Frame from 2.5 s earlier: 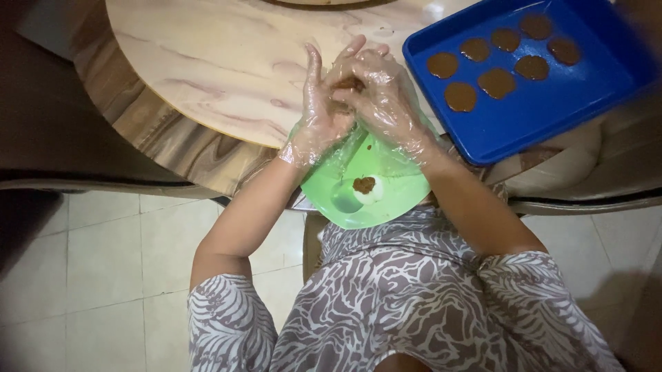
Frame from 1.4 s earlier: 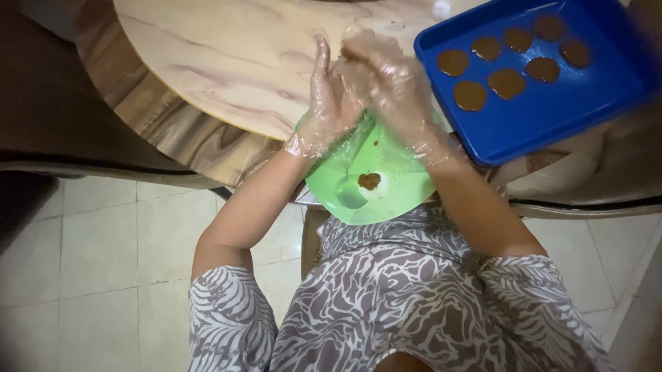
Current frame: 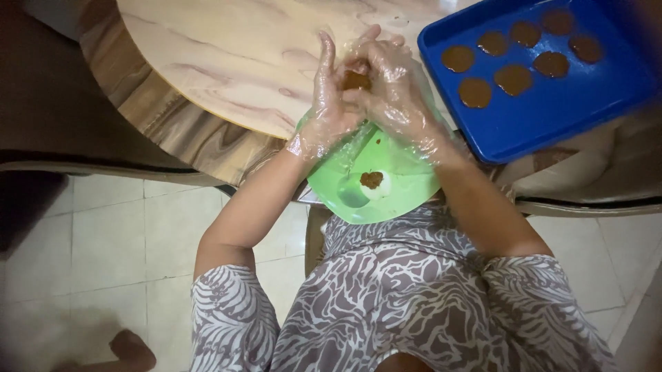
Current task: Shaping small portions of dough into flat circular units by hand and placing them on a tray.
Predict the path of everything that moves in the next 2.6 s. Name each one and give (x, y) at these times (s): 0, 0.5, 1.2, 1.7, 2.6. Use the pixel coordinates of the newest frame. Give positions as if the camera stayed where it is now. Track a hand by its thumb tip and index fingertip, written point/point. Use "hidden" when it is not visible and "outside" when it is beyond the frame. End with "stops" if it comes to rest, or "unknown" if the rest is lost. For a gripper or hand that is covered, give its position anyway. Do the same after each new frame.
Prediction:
brown dough disc: (356, 80) (353, 91) (351, 85) (351, 94) (368, 73)
right hand: (342, 86)/(344, 65) (348, 71)/(339, 60) (348, 75)/(344, 70) (348, 76)/(344, 69) (346, 94)/(345, 64)

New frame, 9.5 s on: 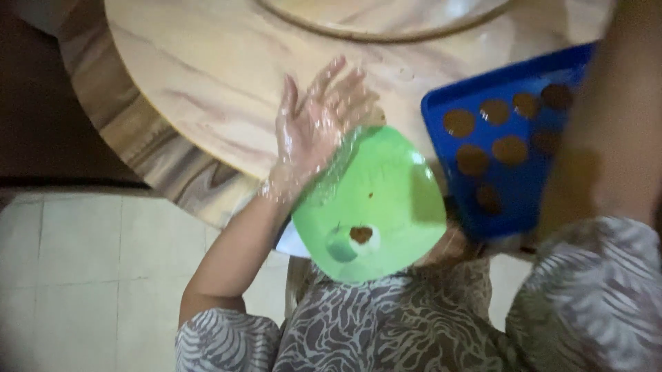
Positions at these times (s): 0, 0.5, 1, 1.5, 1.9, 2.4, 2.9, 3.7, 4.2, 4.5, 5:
small brown dough lump: (361, 235) (361, 235) (350, 227) (371, 177) (354, 146) (331, 106) (344, 121) (340, 131) (337, 138) (345, 125) (350, 132)
left hand: (287, 79)/(339, 62) (270, 88)/(308, 79) (279, 75)/(329, 57) (282, 72)/(332, 54) (282, 71)/(332, 58) (280, 56)/(330, 39) (313, 95)/(367, 86) (318, 99)/(359, 105) (319, 92)/(365, 109) (306, 95)/(361, 86) (307, 97)/(365, 95)

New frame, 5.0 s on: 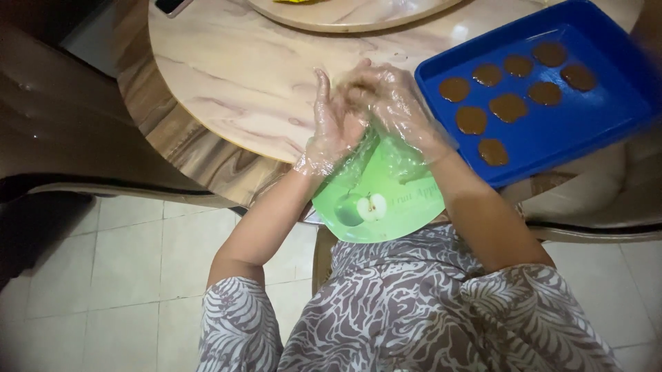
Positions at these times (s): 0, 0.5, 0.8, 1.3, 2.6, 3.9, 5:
small brown dough lump: (357, 95) (345, 108) (346, 110) (351, 107) (357, 98) (357, 102) hidden
left hand: (318, 70)/(368, 65) (315, 72)/(364, 61) (315, 71)/(368, 61) (315, 72)/(365, 60) (315, 71)/(372, 68) (320, 72)/(371, 65) (290, 65)/(341, 43)
right hand: (356, 92)/(342, 86) (340, 97)/(336, 88) (335, 123)/(324, 99) (330, 106)/(327, 101) (345, 106)/(333, 101) (338, 115)/(329, 103) (351, 126)/(348, 115)

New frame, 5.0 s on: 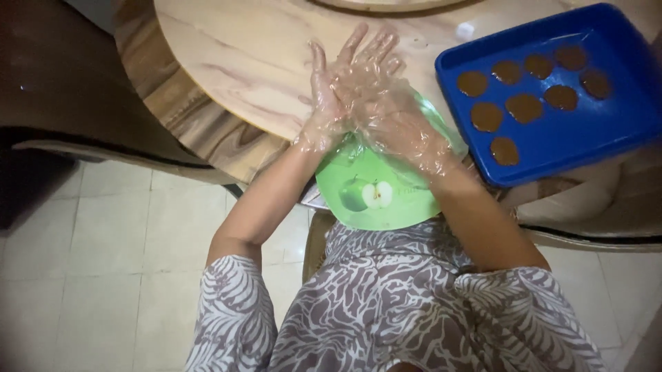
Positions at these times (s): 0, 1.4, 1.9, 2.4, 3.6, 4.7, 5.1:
small brown dough lump: hidden hidden (341, 82) (354, 89) (358, 97) stops
left hand: (311, 42)/(365, 26) (304, 41)/(363, 16) (300, 42)/(361, 18) (312, 41)/(368, 22) (314, 47)/(374, 28) stops
right hand: (366, 114)/(363, 103) (357, 104)/(336, 76) (352, 91)/(363, 101) (362, 71)/(377, 80) (356, 77)/(359, 54) stops

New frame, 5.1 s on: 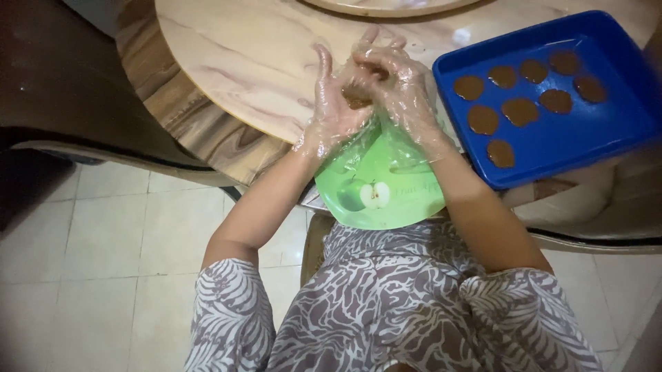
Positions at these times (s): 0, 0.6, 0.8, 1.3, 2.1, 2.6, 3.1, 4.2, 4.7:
small brown dough lump: (358, 95) (358, 85) (363, 83) hidden hidden (344, 80) hidden (333, 79) (332, 84)
left hand: (316, 43)/(378, 27) (316, 44)/(375, 31) (323, 48)/(381, 38) (324, 46)/(383, 37) (309, 42)/(361, 22) (308, 39)/(362, 22) (308, 41)/(364, 20) (285, 41)/(345, 14) (295, 37)/(354, 11)
right hand: (356, 75)/(357, 52) (345, 95)/(344, 68) (349, 97)/(347, 81) (356, 66)/(361, 57) (338, 115)/(326, 84) (342, 118)/(349, 122) (359, 102)/(329, 84) (356, 98)/(345, 54) (338, 104)/(334, 59)

